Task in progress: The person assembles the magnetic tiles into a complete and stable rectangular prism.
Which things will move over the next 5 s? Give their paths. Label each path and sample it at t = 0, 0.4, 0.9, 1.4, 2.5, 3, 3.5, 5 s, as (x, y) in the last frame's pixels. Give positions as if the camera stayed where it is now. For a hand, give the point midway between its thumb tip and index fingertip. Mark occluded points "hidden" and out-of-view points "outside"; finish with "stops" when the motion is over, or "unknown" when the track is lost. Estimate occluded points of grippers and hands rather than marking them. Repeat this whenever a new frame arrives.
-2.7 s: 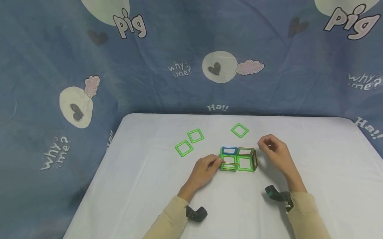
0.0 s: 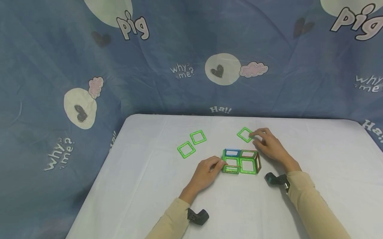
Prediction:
green square magnetic tile: (246, 135) (248, 136) (250, 138) (252, 137) (274, 144) (272, 144) (272, 146) (262, 154)
right hand: (246, 138) (245, 140) (246, 142) (251, 138) (275, 141) (271, 141) (272, 141) (260, 150)

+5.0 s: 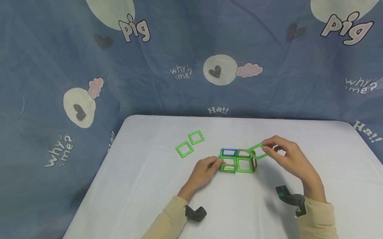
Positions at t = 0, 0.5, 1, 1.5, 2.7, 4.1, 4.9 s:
green square magnetic tile: (258, 151) (254, 155) (252, 158) (252, 160) (249, 164) (246, 169) (245, 170)
right hand: (256, 148) (251, 153) (249, 155) (248, 157) (245, 162) (240, 165) (238, 166)

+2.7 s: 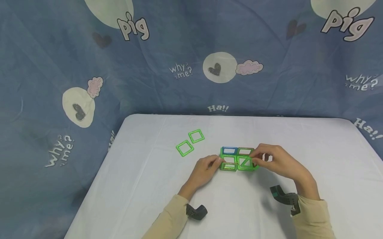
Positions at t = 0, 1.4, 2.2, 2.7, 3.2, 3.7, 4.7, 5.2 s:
right hand: (245, 160) (241, 164) (238, 165) (237, 164) (237, 164) (232, 165) (254, 146) (255, 157)

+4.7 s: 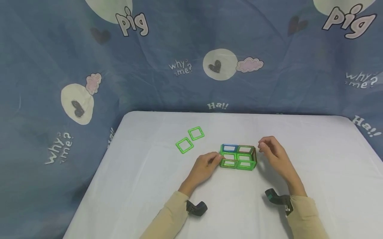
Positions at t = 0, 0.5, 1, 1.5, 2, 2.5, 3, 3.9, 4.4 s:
green square magnetic tile: (184, 145) (184, 145) (184, 145) (184, 145) (184, 145) (185, 146) (186, 146) (192, 143) (206, 144)
left hand: (217, 157) (217, 157) (216, 157) (208, 150) (191, 142) (183, 144) (183, 144) (190, 145) (203, 147)
right hand: (254, 144) (254, 155) (246, 161) (245, 163) (247, 161) stops

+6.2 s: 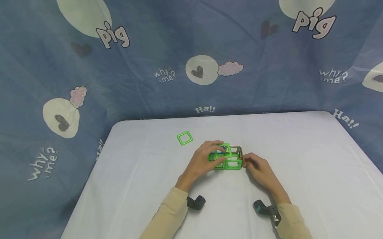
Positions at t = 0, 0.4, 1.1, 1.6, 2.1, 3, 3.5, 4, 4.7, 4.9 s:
green square magnetic tile: (223, 151) (225, 152) (230, 152) (232, 151) stops
left hand: (220, 155) (223, 156) (228, 156) (230, 157) (230, 157) (231, 158) (231, 157) (231, 157) (221, 147) (217, 145)

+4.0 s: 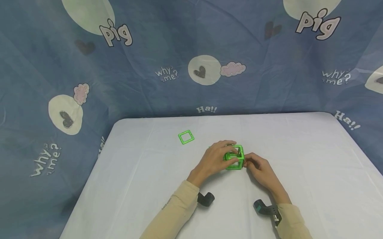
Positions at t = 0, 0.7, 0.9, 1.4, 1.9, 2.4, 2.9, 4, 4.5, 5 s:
left hand: (232, 157) (222, 147) (219, 145) (204, 140) (191, 138) (185, 138) (184, 139) (184, 140) (185, 140) (187, 139)

